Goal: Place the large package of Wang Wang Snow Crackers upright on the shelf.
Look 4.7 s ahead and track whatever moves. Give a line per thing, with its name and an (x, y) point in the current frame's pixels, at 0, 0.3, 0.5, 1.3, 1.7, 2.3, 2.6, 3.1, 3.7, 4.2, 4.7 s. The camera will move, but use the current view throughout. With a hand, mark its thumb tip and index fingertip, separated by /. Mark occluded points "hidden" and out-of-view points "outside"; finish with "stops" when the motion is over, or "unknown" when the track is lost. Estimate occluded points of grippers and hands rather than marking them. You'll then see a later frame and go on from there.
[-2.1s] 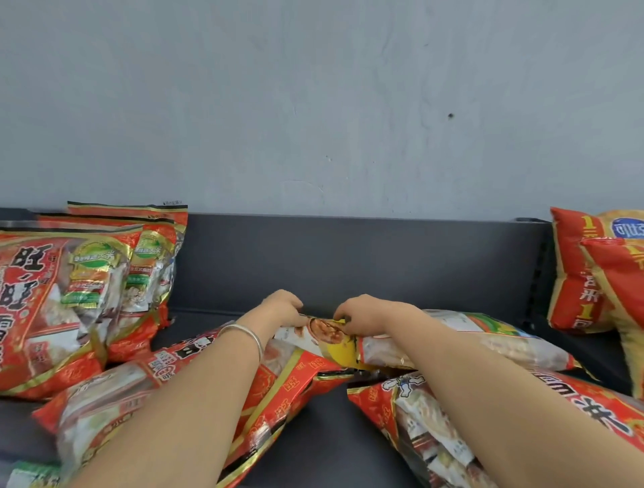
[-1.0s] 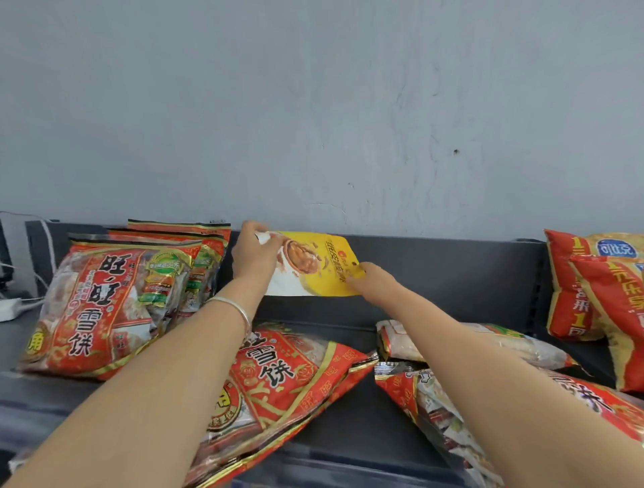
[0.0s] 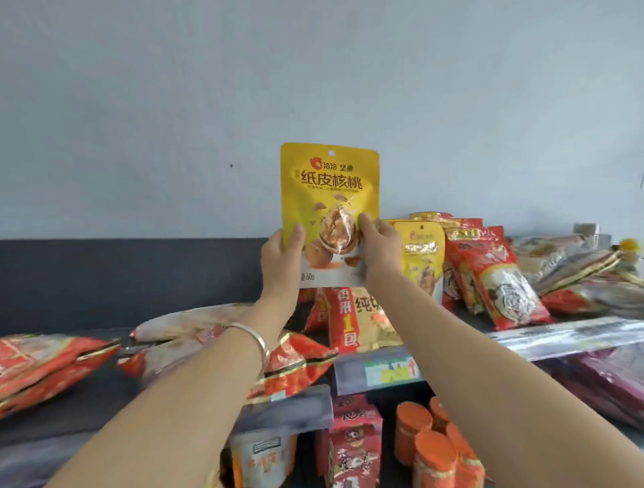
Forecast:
yellow walnut pouch: (330, 214) (435, 251) (452, 267) (434, 276) (429, 272) stops
red Wang Wang Snow Crackers bag: (45, 367) (45, 367) (45, 367) (45, 367) (45, 367) (45, 367) (45, 367) outside (34, 336) (65, 339) (56, 309)
left hand: (301, 222)/(311, 232) (418, 261)/(415, 252) (422, 282)/(420, 268) (437, 293)/(404, 259) (380, 280)/(377, 266) (65, 308)/(78, 302) outside/(12, 316) outside (29, 337)/(13, 330) (42, 320)/(29, 320) (25, 294)/outside
right hand: (361, 215)/(367, 232) (467, 251)/(476, 264) (480, 276)/(467, 265) (477, 285)/(477, 278) (406, 280)/(396, 270) (130, 308)/(125, 296) (44, 326)/(54, 311) (30, 343)/(73, 338) (97, 307)/(124, 308) (115, 301)/(161, 288) (94, 279)/(140, 253)

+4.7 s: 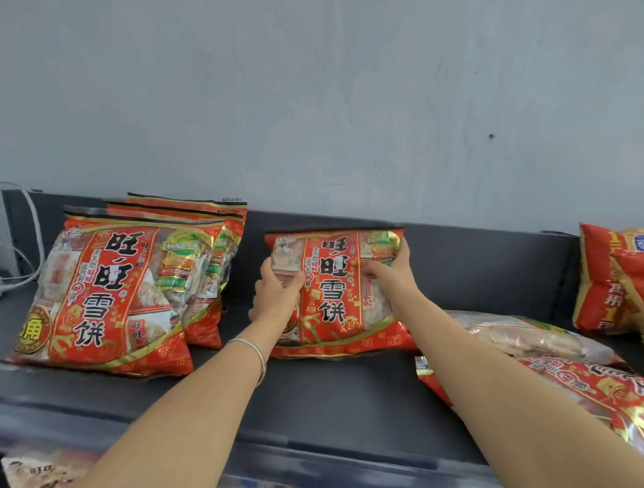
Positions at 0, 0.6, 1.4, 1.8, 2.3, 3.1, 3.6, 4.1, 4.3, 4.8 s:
red Wang Wang Snow Crackers bag: (337, 294) (331, 275) (319, 218) stops
red Wang Wang Snow Crackers bag: (563, 397) (563, 397) (563, 397) (576, 423) (602, 444) (504, 435) (351, 330) (320, 294) stops
left hand: (300, 271)/(269, 257) (312, 309)/(279, 264) (409, 293)/(408, 282) (503, 338)/(492, 312) (530, 368)/(428, 365) (457, 379)/(390, 290) (304, 298)/(282, 260) (289, 285)/(244, 248) (310, 303)/(260, 268) (292, 311)/(264, 267)
right hand: (360, 265)/(394, 239) (356, 291)/(382, 272) (429, 282)/(429, 260) (566, 343)/(569, 343) (576, 367)/(569, 354) (529, 324)/(566, 334) (403, 309)/(417, 311) (366, 282)/(398, 267) (363, 299)/(395, 290) (358, 312)/(391, 285)

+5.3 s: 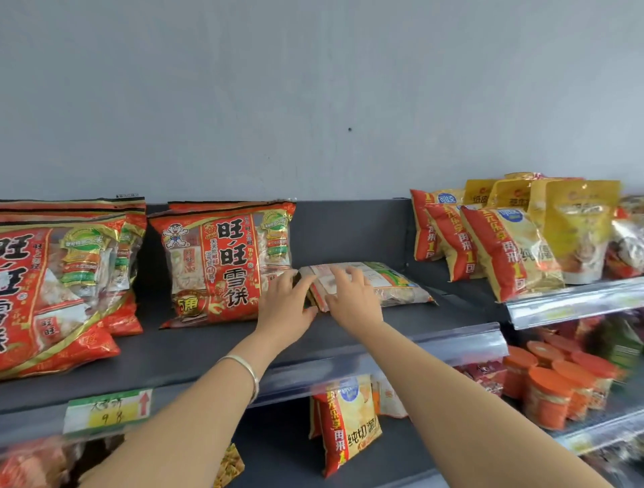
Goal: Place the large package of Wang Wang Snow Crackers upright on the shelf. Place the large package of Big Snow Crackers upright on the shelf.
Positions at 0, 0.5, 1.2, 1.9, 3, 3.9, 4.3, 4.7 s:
gold-edged Big Snow Crackers bag: (367, 285) (353, 286) (348, 286) (356, 233) (355, 240) stops
left hand: (313, 303)/(313, 270) (378, 304)/(375, 272) (374, 297)/(364, 270) (363, 228)/(346, 217) (342, 283)/(339, 241) (368, 259)/(370, 255) (452, 227)/(454, 224) (619, 247)/(616, 240)
right hand: (331, 292)/(333, 267) (397, 280)/(397, 266) (407, 264)/(403, 269) (377, 246)/(379, 253) (384, 265)/(397, 246) (387, 256)/(385, 240) (484, 234)/(475, 220) outside

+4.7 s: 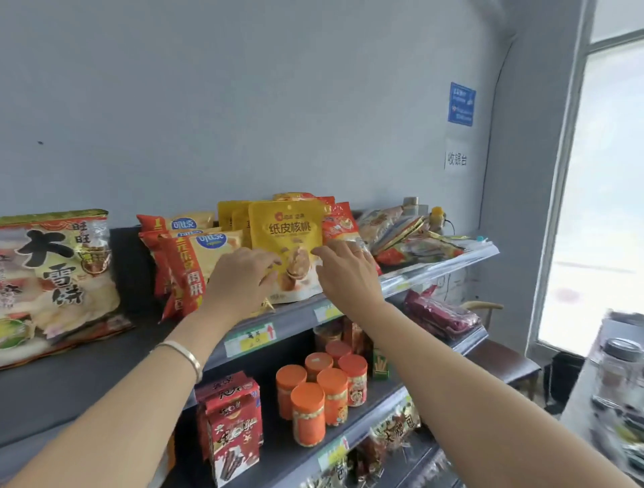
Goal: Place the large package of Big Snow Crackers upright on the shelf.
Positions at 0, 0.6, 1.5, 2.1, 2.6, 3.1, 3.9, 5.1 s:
gold-edged Big Snow Crackers bag: (380, 223) (380, 223) (375, 222) (374, 223) (389, 194) (371, 205) (316, 238) outside
left hand: (276, 268)/(279, 260) (376, 255)/(379, 245) (392, 226)/(384, 205) (379, 223)/(376, 208) (396, 184)/(382, 171) (378, 190)/(364, 187) (303, 209)/(293, 208) outside
right hand: (323, 265)/(316, 249) (389, 255)/(387, 244) (403, 217)/(401, 204) (397, 209)/(397, 202) (407, 197)/(401, 197) (404, 193)/(399, 197) (360, 204)/(354, 231) (59, 259)/(31, 291)

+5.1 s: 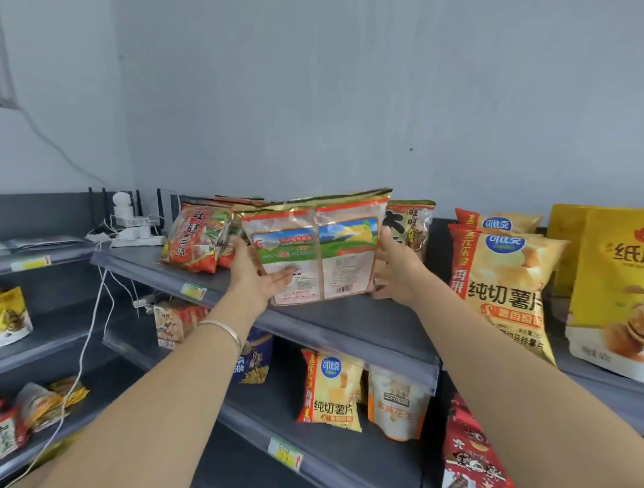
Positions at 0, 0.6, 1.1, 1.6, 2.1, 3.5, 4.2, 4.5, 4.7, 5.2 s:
gold-edged Big Snow Crackers bag: (317, 250) (340, 266) (361, 250) (351, 248) (353, 256) (384, 260) (388, 252) stops
left hand: (239, 234)/(271, 244) (315, 259)/(315, 253) (339, 250)/(332, 234) (353, 215)/(358, 182) (356, 232)/(355, 218) (370, 267)/(349, 241) (431, 216)/(432, 206) outside outside outside
right hand: (375, 230)/(358, 246) (363, 266)/(367, 247) (373, 251)/(387, 244) (353, 228)/(363, 204) (364, 211)/(378, 207) (408, 256)/(435, 257) (447, 221)/(460, 205) outside outside unknown

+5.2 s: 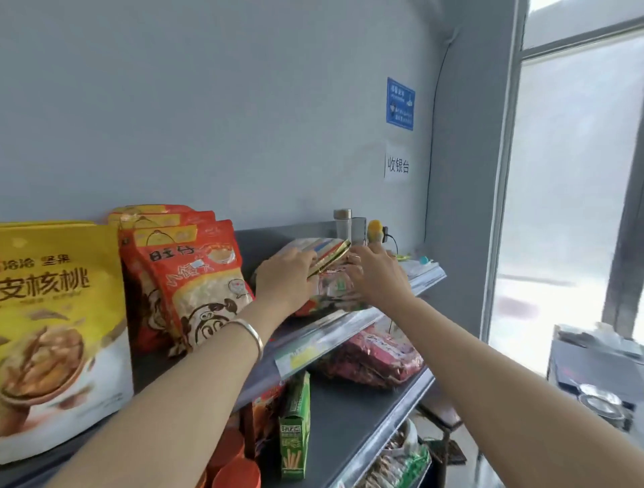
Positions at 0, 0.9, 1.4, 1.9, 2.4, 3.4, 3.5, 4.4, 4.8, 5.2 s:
gold-edged Big Snow Crackers bag: (314, 257) (301, 238) (266, 228) (214, 231) outside hidden hidden outside outside outside
left hand: (319, 271)/(314, 252) (304, 239)/(307, 221) (278, 207)/(266, 191) (206, 199)/(186, 195) unknown
right hand: (350, 265)/(353, 254) (353, 253)/(348, 242) (324, 220)/(333, 224) (289, 213)/(315, 236) outside/(129, 223) unknown

